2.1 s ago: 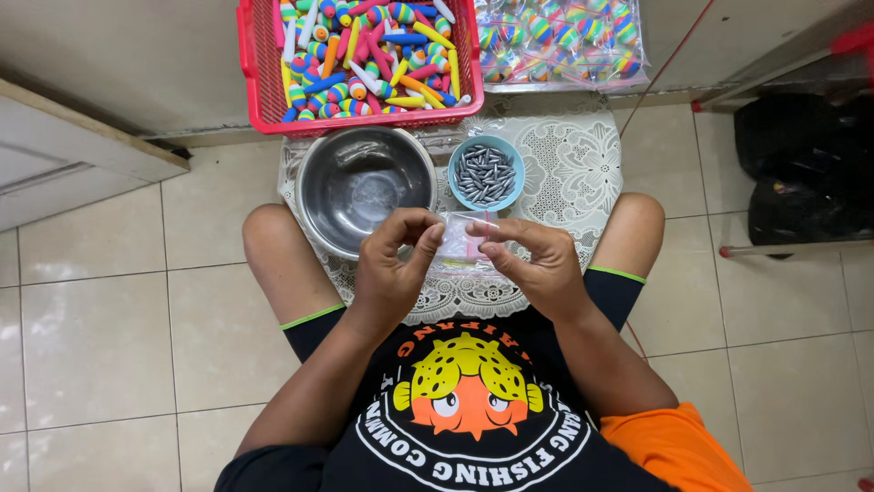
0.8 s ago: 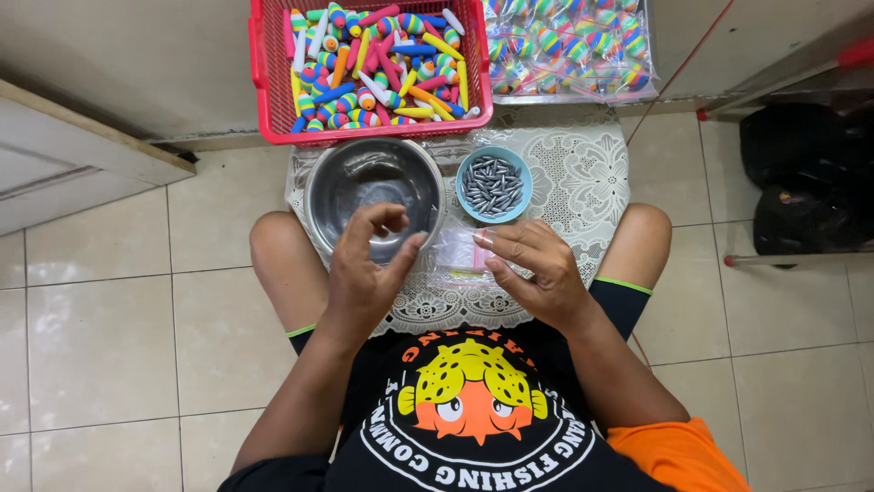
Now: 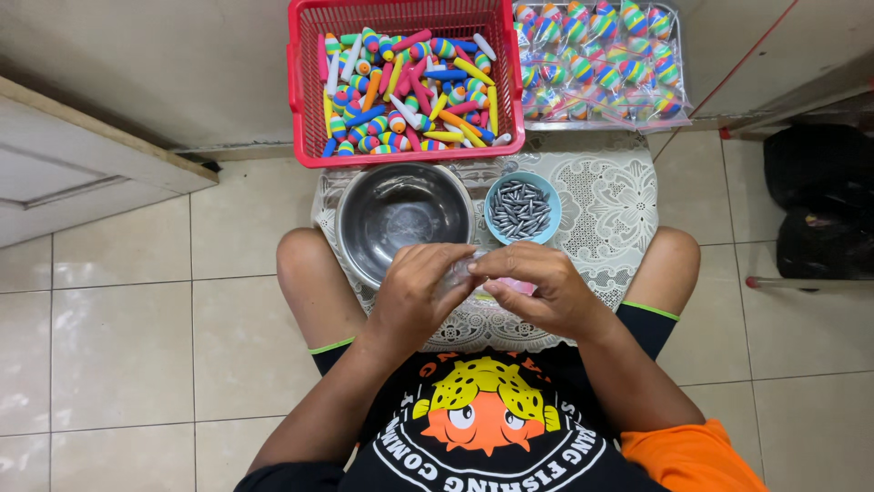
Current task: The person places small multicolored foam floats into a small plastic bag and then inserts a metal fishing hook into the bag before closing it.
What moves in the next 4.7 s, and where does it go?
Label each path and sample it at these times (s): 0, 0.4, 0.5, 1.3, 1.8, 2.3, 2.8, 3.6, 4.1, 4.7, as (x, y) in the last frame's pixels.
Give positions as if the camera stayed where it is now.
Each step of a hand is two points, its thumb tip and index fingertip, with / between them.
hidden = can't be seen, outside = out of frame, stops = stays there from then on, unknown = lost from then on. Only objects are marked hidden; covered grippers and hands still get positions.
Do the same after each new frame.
small clear zip bag: (464, 271) (448, 277) (449, 279) (453, 280) (449, 284) (456, 289) (460, 288) (464, 229) (493, 238) (486, 228)
rainbow-striped foam float: hidden hidden hidden hidden hidden hidden (405, 53) (507, 212) (502, 235) (480, 228)
left hand: (476, 279)/(478, 249) (465, 292)/(464, 254) (467, 298)/(466, 258) (474, 303)/(473, 262) (470, 305)/(469, 263) (476, 310)/(476, 270) (482, 309)/(480, 269) (486, 241)/(473, 192) (510, 253)/(511, 205) (499, 250)/(470, 192)
right hand: (485, 280)/(465, 271) (510, 140)/(492, 144) (528, 55)/(505, 68) (440, 132)/(438, 133) (349, 111)/(349, 123) (370, 122)/(350, 113) (393, 64)/(395, 49) (515, 227)/(518, 196) (502, 254)/(506, 220) (517, 239)/(503, 237)

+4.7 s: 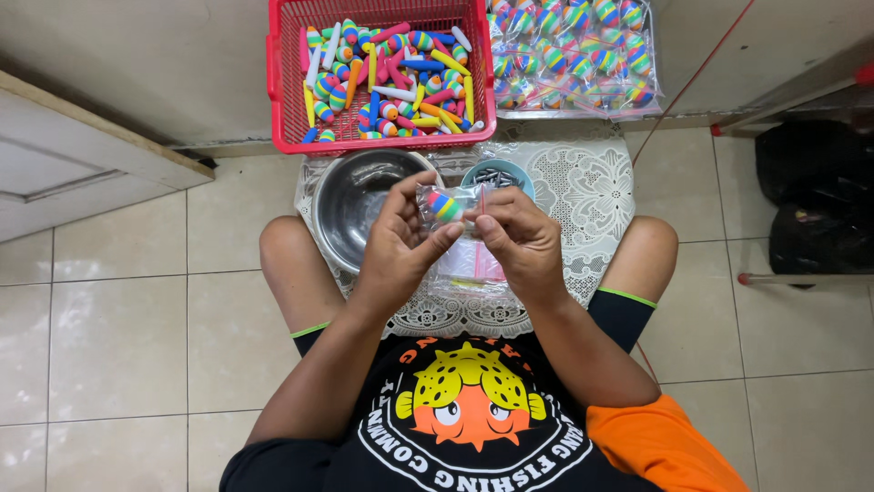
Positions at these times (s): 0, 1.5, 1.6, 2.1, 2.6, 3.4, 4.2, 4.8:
small clear zip bag: (449, 206) (466, 226) (467, 224) (469, 216) (473, 217) (468, 232) (472, 235) (463, 232)
rainbow-striped foam float: (444, 206) (463, 237) (465, 232) (461, 229) (455, 231) (446, 234) (450, 236) (439, 229)
left hand: (461, 227)/(436, 173) (476, 221)/(473, 216) (477, 213)/(475, 217) (468, 199)/(469, 205) (475, 213)/(474, 209) (482, 219)/(482, 215) (484, 228)/(485, 226) (467, 213)/(468, 219)
right hand: (478, 216)/(466, 215) (473, 226)/(476, 223) (475, 227)/(480, 214) (475, 228)/(480, 223) (465, 236)/(471, 240) (484, 229)/(479, 227) (485, 230)/(488, 229) (480, 238)/(480, 240)

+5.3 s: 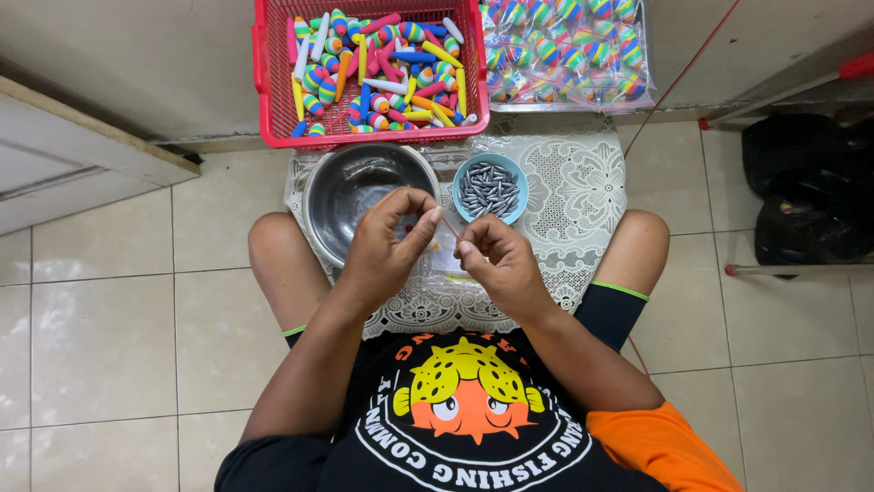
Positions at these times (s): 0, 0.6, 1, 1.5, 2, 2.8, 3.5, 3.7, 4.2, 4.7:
small clear zip bag: (442, 238) (450, 258) (452, 268) (464, 280) (630, 77) (632, 52) stops
rainbow-striped foam float: (427, 243) (429, 259) (430, 269) (453, 282) (631, 72) (632, 52) stops
left hand: (438, 211)/(437, 217) (455, 249)/(451, 252) (461, 260)/(459, 263) (488, 282)/(489, 266) (458, 260)/(458, 235) (468, 242)/(471, 218) stops
right hand: (461, 246)/(461, 248) (456, 264)/(454, 261) (460, 277)/(458, 272) (468, 283)/(463, 274) (649, 84)/(643, 60) (611, 50)/(617, 27) (645, 29)/outside (626, 40)/(619, 30) (627, 30)/(625, 25) (620, 11)/outside

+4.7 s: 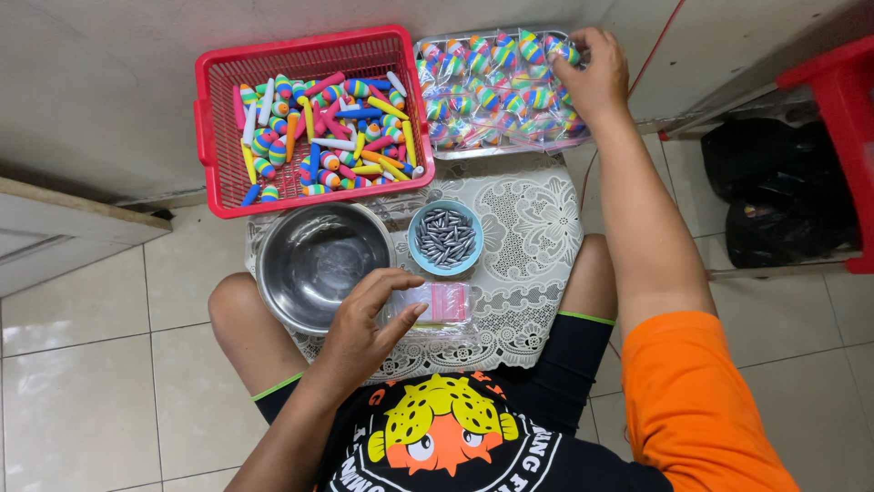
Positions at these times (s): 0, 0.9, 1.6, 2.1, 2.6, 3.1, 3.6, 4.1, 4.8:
bagged rainbow-striped float: (564, 52) (586, 41) (565, 56) stops
left hand: (422, 308)/(424, 283) (426, 310)/(428, 287) (425, 309)/(427, 286) (424, 310)/(427, 287) (427, 312)/(429, 288) (426, 312)/(428, 289) (421, 312)/(423, 289) (412, 314)/(414, 289) (405, 315)/(407, 294)
right hand: (556, 55)/(569, 42) (591, 33)/(598, 24) (585, 47)/(584, 45) (580, 53)/(569, 51) (572, 59)/(566, 59) (573, 56)/(569, 47) (614, 31)/(603, 28) (587, 101)/(589, 95) (575, 125)/(586, 103)

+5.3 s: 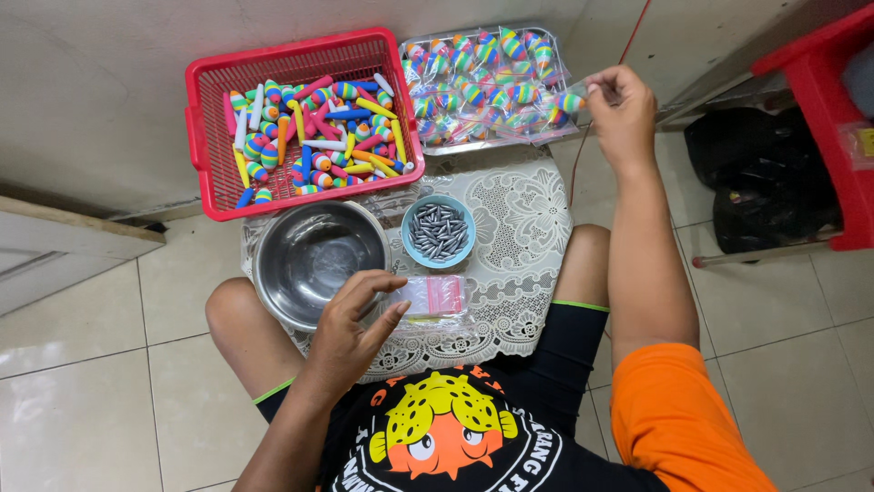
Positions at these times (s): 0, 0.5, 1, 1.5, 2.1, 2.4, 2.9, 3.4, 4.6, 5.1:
small clear zip bag: (574, 100) (555, 84) (556, 84) (549, 91) stops
rainbow-striped foam float: (571, 102) (553, 80) (552, 82) (549, 91) stops
rainbow-striped foam float: hidden hidden hidden hidden hidden hidden hidden hidden (293, 155) (344, 164)
left hand: (405, 305)/(405, 283) (406, 308)/(407, 286) (412, 310)/(414, 287) (408, 308)/(408, 288) (314, 275)/(309, 258) (319, 282)/(312, 264) (264, 254)/(261, 258) (255, 156)/(257, 137) (299, 154)/(285, 142) (316, 189)/(313, 173)
right hand: (594, 87)/(589, 85) (561, 105)/(556, 97) (563, 91)/(563, 78) (593, 70)/(582, 63) (601, 148)/(592, 137) (556, 212)/(547, 202) (492, 261)/(484, 257) (480, 277)/(474, 267) (328, 199)/(317, 166) (338, 177)/(331, 148)

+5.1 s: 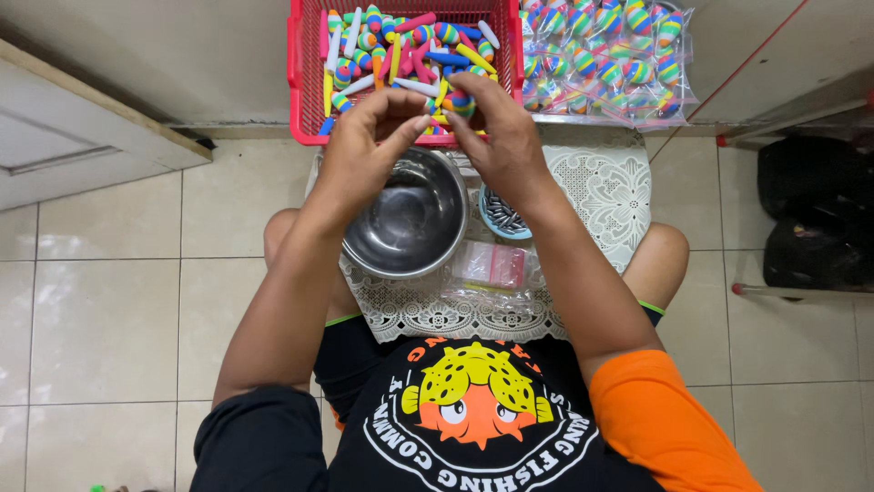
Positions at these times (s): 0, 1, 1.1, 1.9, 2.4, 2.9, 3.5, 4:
rainbow-striped foam float: (457, 102) (529, 158) (531, 163) (590, 237) hidden hidden hidden hidden
clear pack of pink-edged zip bags: (490, 268) (499, 277) (498, 281) (505, 278) (495, 274) (450, 217) (408, 203) (411, 220)
left hand: (427, 123)/(427, 105) (480, 298)/(495, 278) (481, 307)/(495, 282) (484, 283)/(493, 267) (482, 267)/(493, 261) (431, 239)/(430, 210) (382, 211)/(382, 203) (394, 222)/(393, 221)
right hand: (447, 115)/(450, 82) (534, 154)/(526, 136) (537, 155)/(528, 139) (557, 219)/(546, 215) (508, 283)/(507, 290) (464, 217)/(450, 221) (447, 194)/(443, 190) (441, 228)/(441, 229)

